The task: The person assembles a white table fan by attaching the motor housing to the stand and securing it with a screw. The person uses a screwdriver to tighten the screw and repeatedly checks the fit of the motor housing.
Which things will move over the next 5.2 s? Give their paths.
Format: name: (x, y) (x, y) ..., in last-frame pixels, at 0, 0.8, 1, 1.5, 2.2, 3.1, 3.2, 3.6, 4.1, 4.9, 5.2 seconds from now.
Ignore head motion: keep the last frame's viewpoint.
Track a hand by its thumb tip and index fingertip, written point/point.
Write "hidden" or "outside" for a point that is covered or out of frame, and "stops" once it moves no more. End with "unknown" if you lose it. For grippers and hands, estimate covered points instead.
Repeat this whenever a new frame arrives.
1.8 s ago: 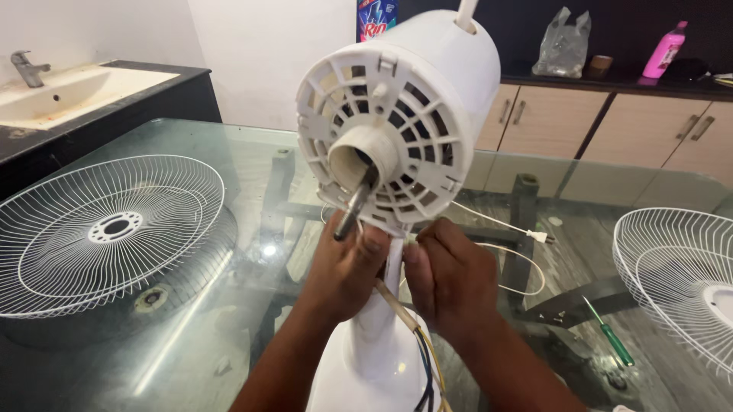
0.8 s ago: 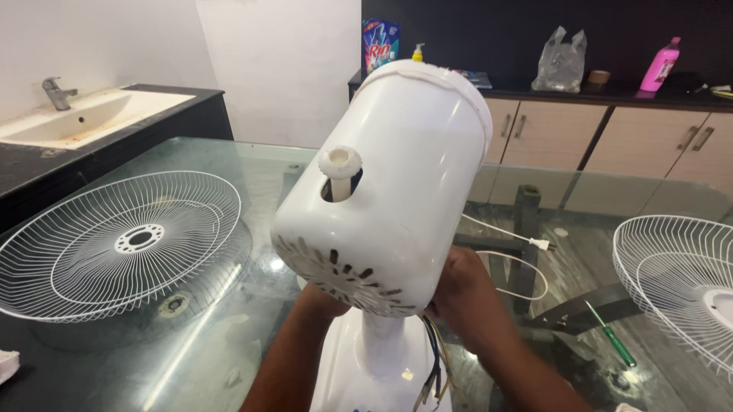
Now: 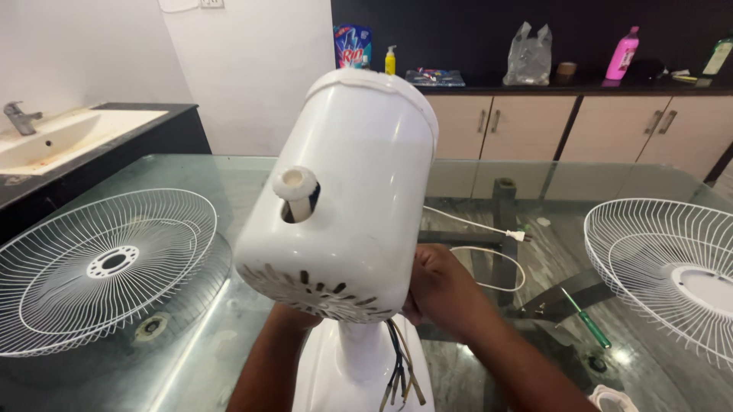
white fan motor housing: (341, 195) (341, 196) (338, 197) (358, 177) (312, 167) (321, 162) (346, 184) (417, 162) (412, 170) (386, 137) (383, 136)
left hand: (347, 284)/(353, 263) (347, 290)/(354, 269) (354, 289)/(360, 268) (372, 281)/(187, 205) (273, 241)/(238, 170) (207, 209)/(262, 161) (210, 267)/(252, 192) (402, 223)/(300, 154) (391, 241)/(294, 133) (357, 245)/(358, 219) (365, 254)/(289, 149)
right hand: (389, 262)/(392, 291) (389, 277)/(384, 244) (386, 264)/(380, 244) (386, 251)/(398, 258) (384, 253)/(400, 261) (383, 261)/(402, 267) (387, 263)/(394, 255) (387, 263)/(398, 263) (385, 261)/(394, 264) (385, 259)/(399, 264) (387, 259)/(400, 263)

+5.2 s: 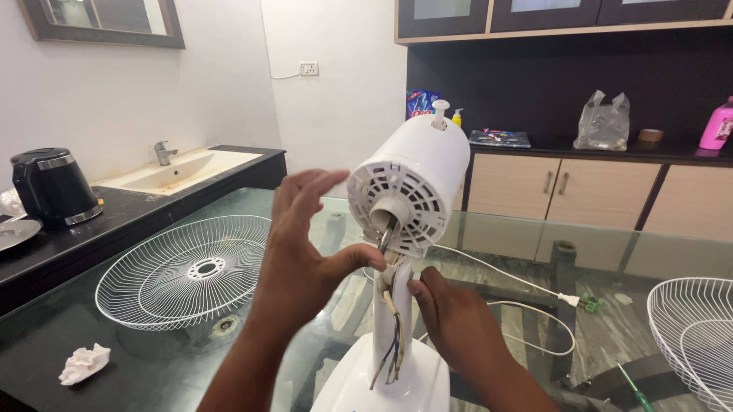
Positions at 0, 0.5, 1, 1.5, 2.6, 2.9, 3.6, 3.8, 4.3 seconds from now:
left hand: (386, 269)/(343, 186) (398, 262)/(368, 206) (362, 223)/(394, 217) (376, 235)/(390, 232) (386, 264)/(373, 235) (405, 252)/(412, 230) (409, 245)/(411, 241) (408, 242)/(411, 241) (405, 240)/(414, 237)

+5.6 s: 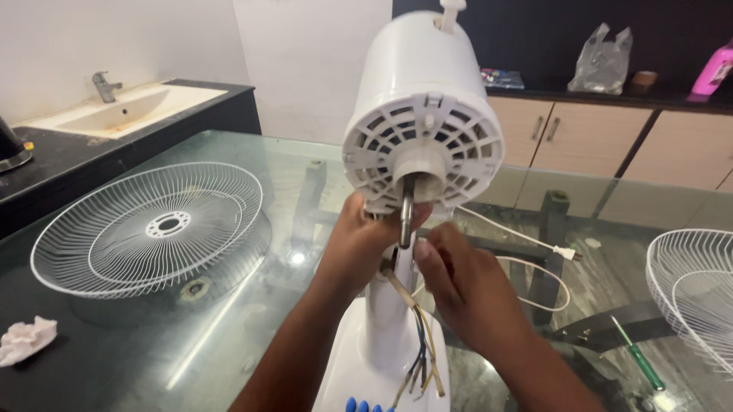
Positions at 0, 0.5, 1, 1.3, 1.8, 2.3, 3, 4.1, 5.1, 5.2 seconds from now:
white fan motor housing: (421, 114) (488, 161) (405, 186) (432, 193) (424, 192) (422, 194) (429, 190) (423, 184) (419, 182) (405, 178)
left hand: (414, 213)/(423, 206) (374, 233)/(409, 211) (371, 256)/(387, 234) (388, 271)/(398, 233) (401, 290)/(405, 246) (405, 306)/(405, 254) (405, 289)/(406, 258) (403, 295)/(401, 263) (397, 302)/(407, 253) (395, 303)/(409, 258)
right hand: (420, 250)/(435, 263) (420, 292)/(435, 242) (444, 273)/(441, 242) (438, 290)/(453, 239) (416, 265)/(431, 217) (421, 295)/(425, 265) (430, 287)/(446, 233) (427, 292)/(425, 267) (432, 294)/(515, 165) (404, 278)/(511, 163)

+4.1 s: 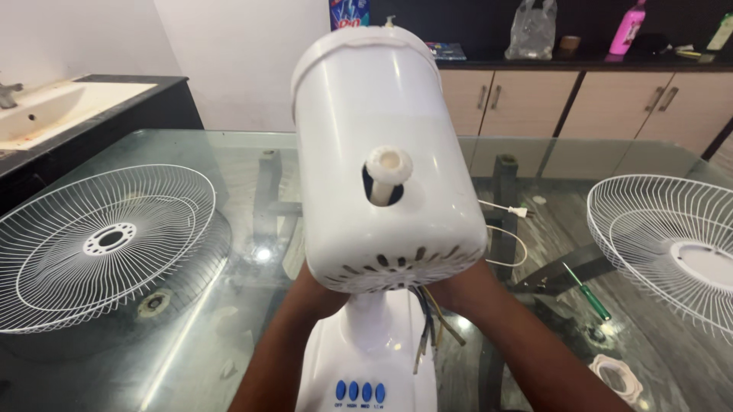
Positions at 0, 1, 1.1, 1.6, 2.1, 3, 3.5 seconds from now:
white fan motor housing: (385, 160) (383, 157) (372, 154) (426, 132) (408, 139) (372, 101) (380, 92)
left hand: (378, 272)/(372, 240) (375, 279)/(378, 230) (373, 280)/(380, 235) stops
right hand: (401, 265)/(397, 241) (419, 265)/(476, 130) (386, 254)/(471, 129) (546, 132)/(602, 70) (473, 223)/(549, 158) (402, 199)/(420, 110) (415, 177)/(405, 154)

